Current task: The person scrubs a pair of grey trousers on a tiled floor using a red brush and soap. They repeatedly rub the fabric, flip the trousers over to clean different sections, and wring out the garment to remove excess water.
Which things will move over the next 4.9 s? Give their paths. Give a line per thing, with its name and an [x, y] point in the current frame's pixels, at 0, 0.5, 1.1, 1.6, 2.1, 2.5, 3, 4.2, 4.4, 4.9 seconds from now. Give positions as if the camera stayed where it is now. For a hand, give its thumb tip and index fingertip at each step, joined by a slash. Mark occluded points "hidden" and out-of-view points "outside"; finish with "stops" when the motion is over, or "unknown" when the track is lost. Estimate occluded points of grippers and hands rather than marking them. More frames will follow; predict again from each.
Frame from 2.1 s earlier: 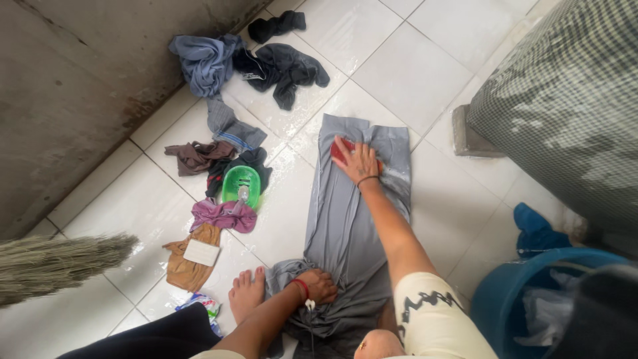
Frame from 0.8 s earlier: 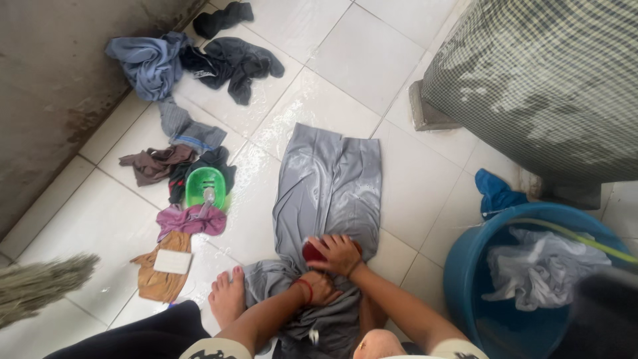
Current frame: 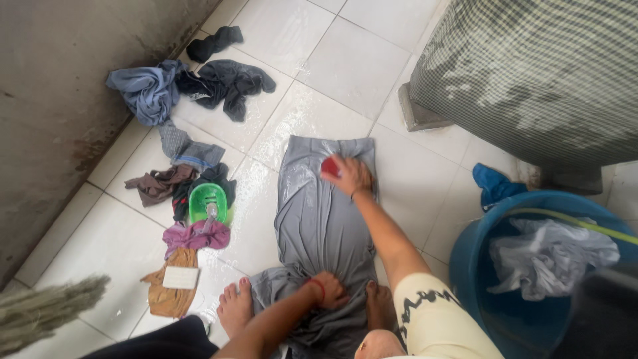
grey trousers: [324, 239] [318, 251] [319, 238] [322, 241] [322, 249] [319, 246] [313, 246] [318, 246] [318, 248] [332, 271]
red scrub brush: [339, 170] [349, 262] [337, 244] [367, 210] [364, 167] [341, 217] [344, 232] [357, 216] [372, 140] [363, 196]
left hand: [347, 297]/[336, 293] [346, 309]/[360, 299] [351, 303]/[363, 293] [369, 261]/[379, 245] [349, 292]/[366, 283] [351, 290]/[367, 281] [352, 290]/[368, 281] [353, 287]/[371, 277] [352, 289]/[369, 279] [330, 269]/[339, 252]
right hand: [323, 177]/[335, 155] [331, 274]/[334, 247] [322, 254]/[323, 228] [350, 221]/[362, 200] [343, 170]/[358, 151] [323, 223]/[331, 203] [325, 243]/[331, 219] [338, 227]/[347, 201] [355, 144]/[371, 129] [342, 204]/[358, 187]

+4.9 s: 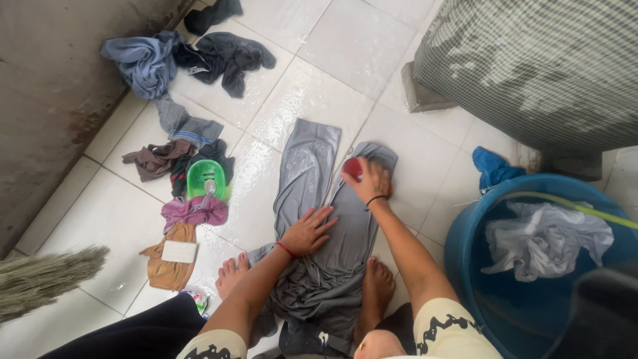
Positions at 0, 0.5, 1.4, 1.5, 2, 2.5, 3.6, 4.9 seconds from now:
grey trousers: [329, 244] [332, 229] [334, 206] [336, 206] [325, 241] [328, 262] [322, 245] [329, 245]
red scrub brush: [361, 172] [311, 140] [297, 217] [292, 206] [308, 174] [310, 206] [306, 164] [320, 145]
left hand: [327, 243]/[336, 226] [328, 269]/[340, 252] [331, 257]/[342, 239] [333, 259]/[344, 240] [299, 210]/[301, 194] [313, 236]/[312, 231] [285, 231]/[291, 211] [292, 224]/[293, 210]
right hand: [340, 178]/[356, 162] [294, 150]/[306, 128] [281, 230]/[285, 208] [278, 225]/[278, 200] [300, 184]/[322, 155] [307, 210]/[313, 184] [294, 176]/[302, 171] [314, 150]/[317, 131]

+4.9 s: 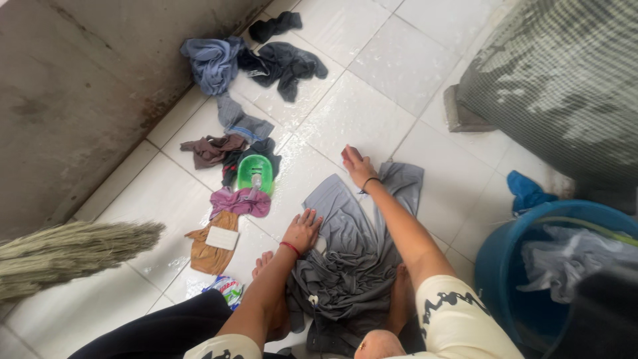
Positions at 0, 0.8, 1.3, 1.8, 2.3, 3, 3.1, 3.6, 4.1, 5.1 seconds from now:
grey trousers: [349, 254] [340, 270] [336, 271] [343, 269] [338, 277] [337, 260] [338, 264] [327, 281] [333, 228] [424, 178]
red scrub brush: [353, 159] [353, 202] [358, 193] [368, 164] [294, 186] stops
left hand: [316, 230]/[318, 217] [341, 235]/[342, 221] [344, 243]/[346, 227] [343, 243]/[348, 227] [335, 232]/[329, 217] [345, 222]/[343, 210] [338, 242]/[333, 223] [332, 268]/[329, 256] [334, 216]/[333, 201] [371, 214]/[385, 200]
right hand: [345, 163]/[349, 146] [343, 214]/[345, 195] [346, 206]/[351, 187] [356, 173]/[357, 154] [346, 231]/[346, 215] [351, 222]/[364, 207] [344, 255]/[359, 221] [331, 275]/[339, 253] [339, 230]/[343, 203] [490, 250]/[495, 243]

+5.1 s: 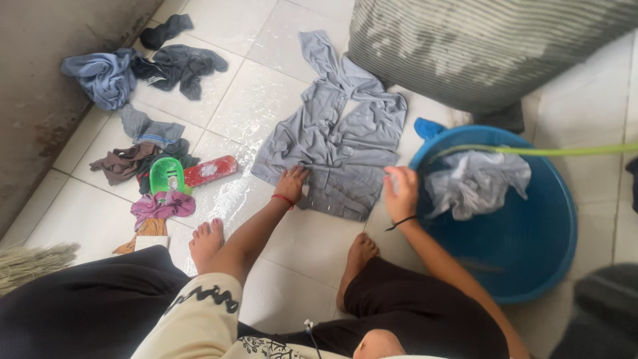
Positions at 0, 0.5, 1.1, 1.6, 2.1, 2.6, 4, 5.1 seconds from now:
grey trousers: [337, 140] [331, 141] [317, 158] [316, 158] [318, 160] [317, 159] [310, 163] [309, 174]
left hand: [299, 185]/[308, 169] [293, 185]/[293, 182] [231, 189]/[267, 181] [251, 184]/[273, 178] [248, 185]/[271, 178] [250, 181]/[279, 177] [255, 179]/[263, 175] [234, 183]/[263, 178]
right hand: [388, 179]/[389, 171] [311, 197]/[305, 172] [255, 210]/[255, 205] [274, 198]/[274, 194] [276, 186]/[282, 174] [277, 179]/[278, 179] [295, 177]/[298, 165] [269, 189]/[268, 187]

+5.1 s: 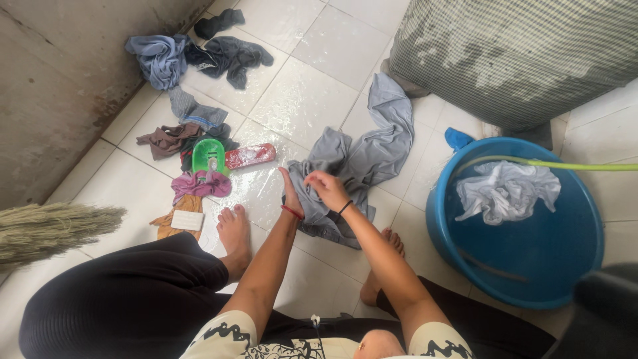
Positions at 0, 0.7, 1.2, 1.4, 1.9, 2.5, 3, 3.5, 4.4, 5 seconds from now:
grey trousers: [349, 168] [351, 165] [353, 165] [353, 163] [355, 162] [353, 168] [355, 163] [352, 161] [355, 181] [347, 168]
left hand: [277, 170]/[301, 169] [287, 168]/[297, 172] [287, 165]/[293, 172] [289, 166]/[297, 172] [287, 166]/[296, 172] [283, 168]/[297, 171] [286, 165]/[294, 166] [287, 161]/[303, 164] [302, 196]/[311, 174] [224, 39]/[216, 19]
right hand: [311, 178]/[309, 176] [326, 167]/[328, 166] [331, 165]/[335, 159] [334, 165]/[334, 163] [332, 165]/[335, 158] [322, 175]/[323, 172] [329, 167]/[343, 155] [330, 167]/[329, 154] [376, 173]/[383, 169] [394, 164]/[402, 161]

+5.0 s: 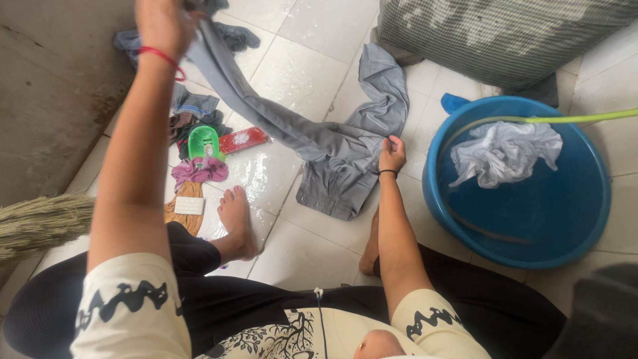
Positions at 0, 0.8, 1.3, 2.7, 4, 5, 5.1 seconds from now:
grey trousers: [334, 145] [329, 142] [317, 138] [309, 139] [300, 139] [290, 136] [289, 136]
left hand: [194, 21]/[183, 2] [333, 166]/[339, 165] [317, 162]/[315, 153] [311, 151]/[320, 143] [299, 142]/[309, 135] [292, 142]/[300, 133] [291, 140]/[301, 132]
right hand: [384, 139]/[393, 135] [365, 159]/[359, 160] [320, 143]/[332, 146] [328, 147]/[333, 152] [332, 146]/[331, 145] [321, 139]/[318, 135] [325, 140]/[328, 134]

